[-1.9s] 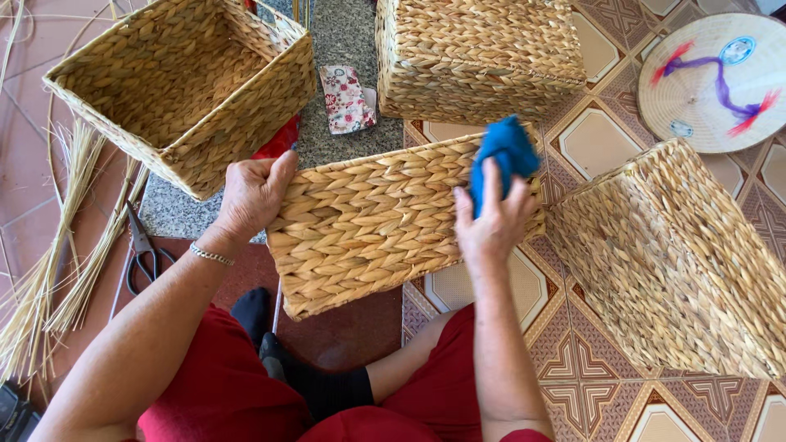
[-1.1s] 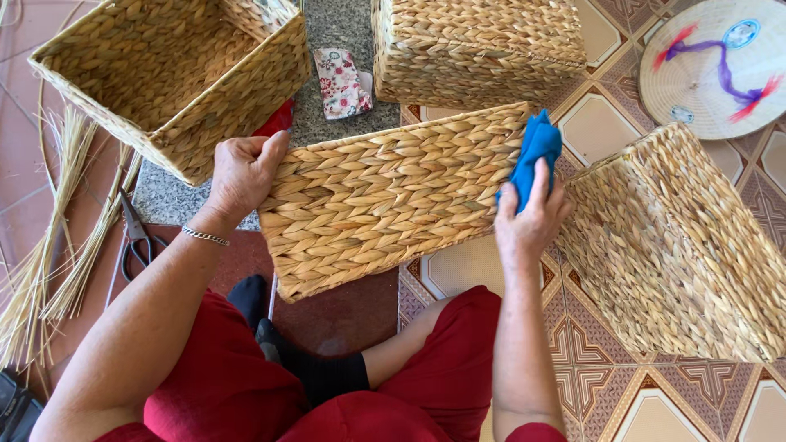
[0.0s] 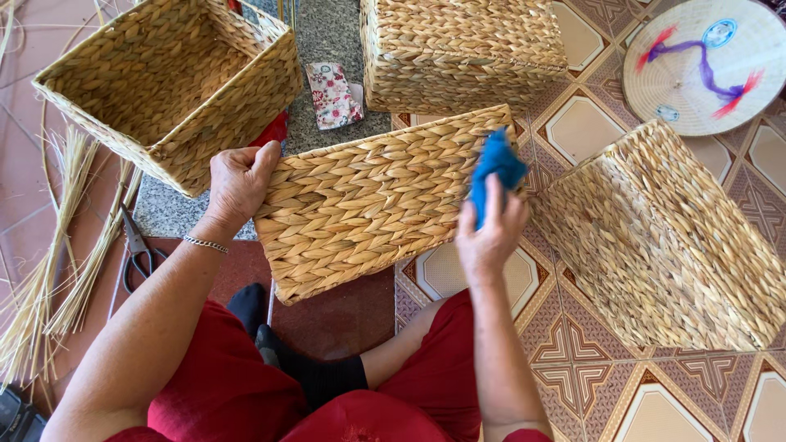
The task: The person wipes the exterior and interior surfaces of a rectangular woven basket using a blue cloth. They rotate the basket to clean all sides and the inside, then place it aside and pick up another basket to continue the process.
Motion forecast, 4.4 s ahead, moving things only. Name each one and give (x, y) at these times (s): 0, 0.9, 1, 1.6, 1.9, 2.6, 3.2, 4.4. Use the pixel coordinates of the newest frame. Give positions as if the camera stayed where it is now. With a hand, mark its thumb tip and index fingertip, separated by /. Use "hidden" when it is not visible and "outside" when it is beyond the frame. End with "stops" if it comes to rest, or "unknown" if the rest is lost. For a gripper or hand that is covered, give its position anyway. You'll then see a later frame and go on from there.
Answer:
rectangular woven basket: (387, 203) (390, 206) (392, 193) (382, 184) (386, 176) (391, 195) (389, 190) (396, 183)
blue cloth: (496, 172) (472, 138) (373, 145) (521, 138) (314, 227) (445, 173) (527, 133) (272, 217)
left hand: (275, 145)/(275, 164) (248, 129)/(285, 165) (229, 123)/(286, 154) (273, 149)/(277, 154) (261, 133)/(264, 157) (285, 150)/(269, 174) (289, 151)/(271, 176) (267, 135)/(286, 175)
right hand: (466, 197)/(490, 172) (454, 169)/(464, 140) (365, 190)/(361, 158) (507, 174)/(527, 141) (325, 279)/(312, 247) (432, 220)/(438, 182) (516, 164)/(533, 135) (294, 268)/(272, 242)

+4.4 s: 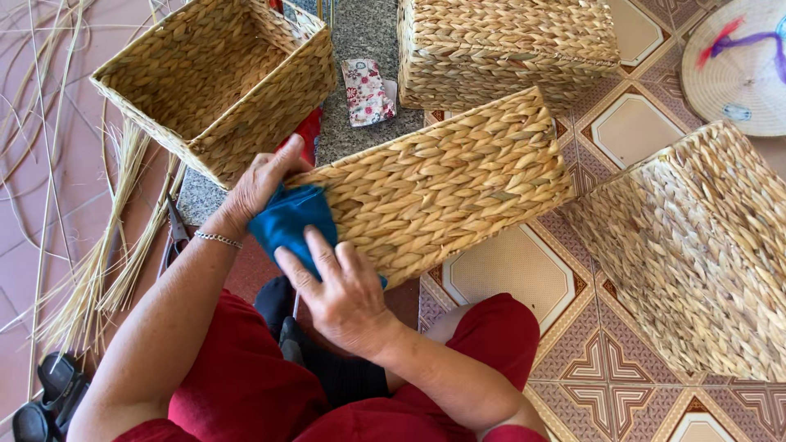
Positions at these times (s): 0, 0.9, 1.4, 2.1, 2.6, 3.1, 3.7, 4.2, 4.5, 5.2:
rectangular woven basket: (424, 187) (425, 184) (411, 194) (421, 195) (423, 193) (407, 210) (411, 159) (412, 174) (417, 170) (411, 179)
blue cloth: (295, 223) (311, 234) (551, 139) (505, 174) (358, 236) (524, 103) (324, 255) (502, 167) (364, 248) (539, 192)
left hand: (294, 138)/(313, 177) (308, 157)/(314, 170) (314, 157)/(317, 185) (315, 160)/(316, 179) (286, 137)/(313, 177) (313, 155)/(314, 203) (299, 143)/(296, 150) (309, 144)/(304, 150) (320, 138)/(299, 159) (388, 96)/(368, 118)
right hand: (316, 275)/(294, 249) (326, 287)/(304, 258) (537, 176)/(556, 144) (504, 208)/(515, 182) (355, 288)/(351, 260) (524, 145)/(533, 109) (363, 285)/(341, 270) (482, 206)/(495, 177) (390, 288)/(375, 272) (541, 182)/(552, 158)

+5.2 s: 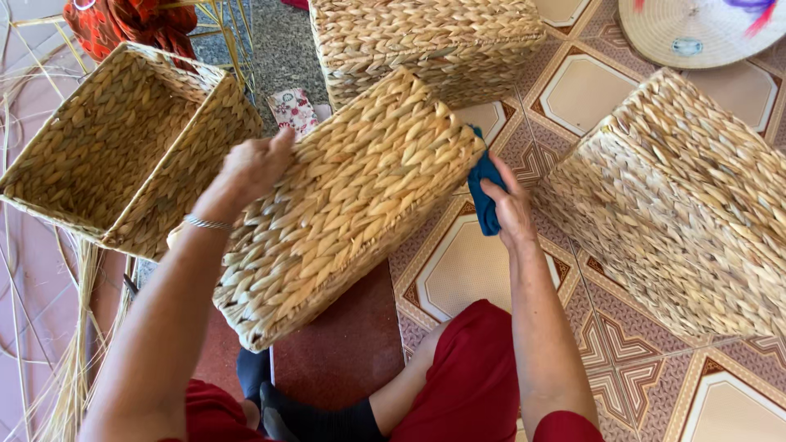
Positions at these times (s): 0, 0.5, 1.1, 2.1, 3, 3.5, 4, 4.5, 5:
rectangular woven basket: (344, 206) (359, 175) (331, 176) (297, 209) (314, 226) (298, 213) (300, 227) (302, 222) (324, 209)
blue cloth: (485, 187) (539, 156) (390, 234) (364, 199) (307, 206) (341, 223) (270, 189) (470, 117) (359, 231)
left hand: (290, 129)/(283, 153) (249, 135)/(256, 171) (178, 176)/(217, 179) (217, 166)/(243, 192) (241, 198)/(245, 238) (238, 197)/(256, 223) (225, 204)/(237, 237) (256, 212)/(239, 258) (264, 206)/(263, 240)
right hand: (483, 177)/(491, 147) (535, 191)/(557, 143) (422, 293)/(389, 269) (377, 273)/(371, 245) (357, 238)/(333, 231) (341, 288)/(332, 262) (307, 250)/(274, 229) (465, 170)/(472, 133) (384, 276)/(378, 259)

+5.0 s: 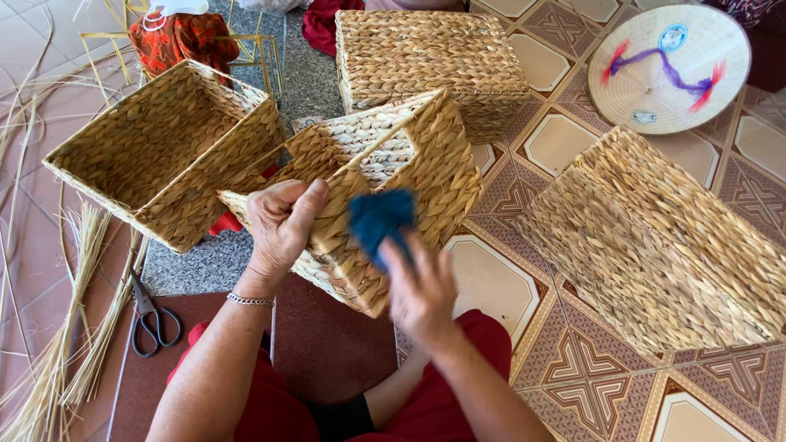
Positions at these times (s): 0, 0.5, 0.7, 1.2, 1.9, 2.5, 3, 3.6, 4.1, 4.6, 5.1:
rectangular woven basket: (362, 196) (348, 198) (353, 206) (345, 205) (358, 232) (326, 236) (321, 245) (309, 248) (314, 246) (308, 241) (310, 247)
blue cloth: (382, 223) (336, 244) (357, 183) (385, 237) (497, 250) (424, 251) (366, 168) (404, 237) (403, 235) (339, 154) (412, 252)
left hand: (319, 187)/(311, 217) (310, 183)/(305, 212) (311, 185)/(297, 219) (325, 190)/(308, 225) (398, 327)/(368, 331) (326, 336)/(318, 316) (300, 317)/(259, 281) (287, 304)/(249, 281) (284, 306)/(257, 283) (283, 306)/(254, 285) (276, 303)/(256, 282)
right hand: (398, 263)/(396, 246) (340, 292)/(337, 270) (378, 216)/(375, 195) (384, 289)/(378, 260) (496, 254)/(511, 232) (426, 282)/(423, 253) (373, 189)/(363, 167) (419, 266)/(404, 239) (415, 256)/(402, 233) (348, 174)/(336, 151) (424, 282)/(412, 261)

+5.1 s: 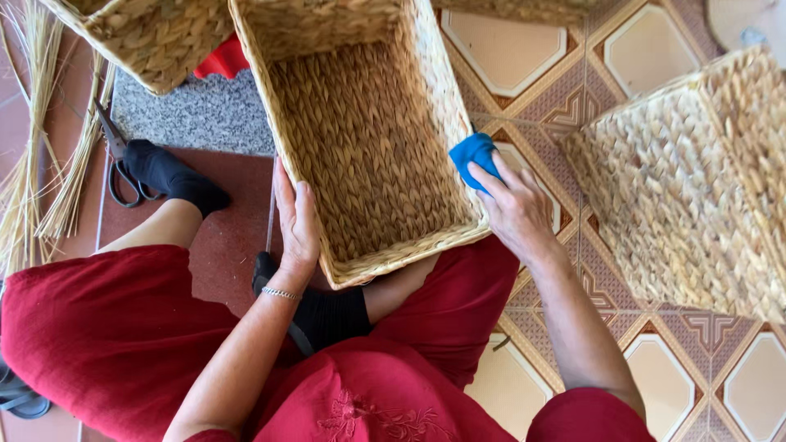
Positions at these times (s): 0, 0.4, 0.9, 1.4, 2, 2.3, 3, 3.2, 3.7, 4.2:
rectangular woven basket: (359, 133) (373, 147) (371, 155) (373, 141) (359, 123) (367, 121) (375, 132) (371, 128) (373, 135) (415, 113)
blue cloth: (475, 160) (420, 256) (482, 222) (369, 272) (238, 237) (314, 206) (293, 138) (330, 233) (252, 10) (272, 67)
left hand: (305, 190)/(280, 157) (306, 186)/(285, 156) (311, 188)/(286, 157) (279, 194)/(287, 170) (288, 264)/(256, 232) (337, 254)/(326, 214) (313, 185)/(302, 141) (351, 280)/(341, 238) (266, 57)/outside (265, 71)/(266, 41)
right hand: (480, 198)/(473, 171) (409, 289)/(400, 266) (482, 249)/(477, 228) (385, 290)/(382, 260) (385, 237)/(392, 215) (401, 239)/(404, 242) (406, 230)/(414, 248) (403, 233)/(413, 251) (406, 236)/(416, 255) (525, 137)/(533, 141)

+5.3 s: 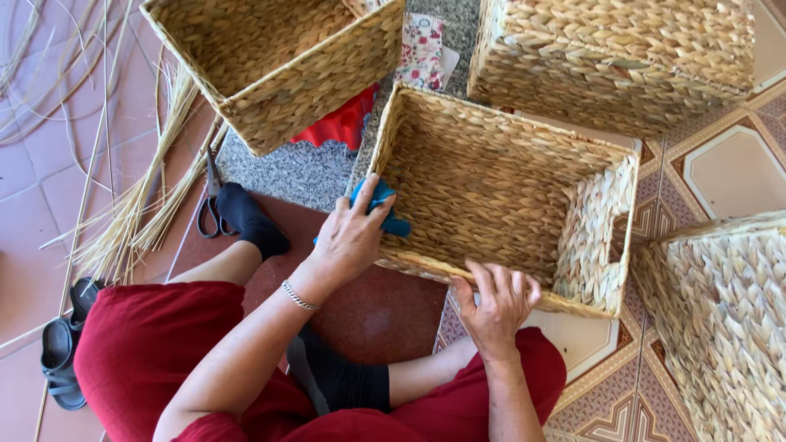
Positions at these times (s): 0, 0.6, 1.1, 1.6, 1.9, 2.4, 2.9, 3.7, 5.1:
rectangular woven basket: (497, 203) (493, 208) (502, 205) (493, 199) (499, 204) (491, 201) (481, 196) (500, 218) (462, 242)
blue cloth: (378, 204) (408, 101) (368, 229) (408, 99) (380, 173) (347, 238) (355, 161) (446, 293) (409, 329)
left hand: (379, 228)/(395, 192) (393, 128)/(403, 97) (347, 257)/(368, 227) (401, 110)/(404, 83) (365, 202)/(375, 175) (350, 249)/(343, 231) (350, 147)/(346, 148) (412, 316)/(415, 264) (347, 296)/(326, 263)
right hand: (452, 275)/(469, 260) (450, 279)/(467, 271) (453, 277)/(468, 271) (453, 274)/(467, 269) (451, 275)/(466, 269) (450, 269)/(462, 270) (453, 268)/(464, 264) (427, 349)/(466, 286) (412, 371)/(394, 343)

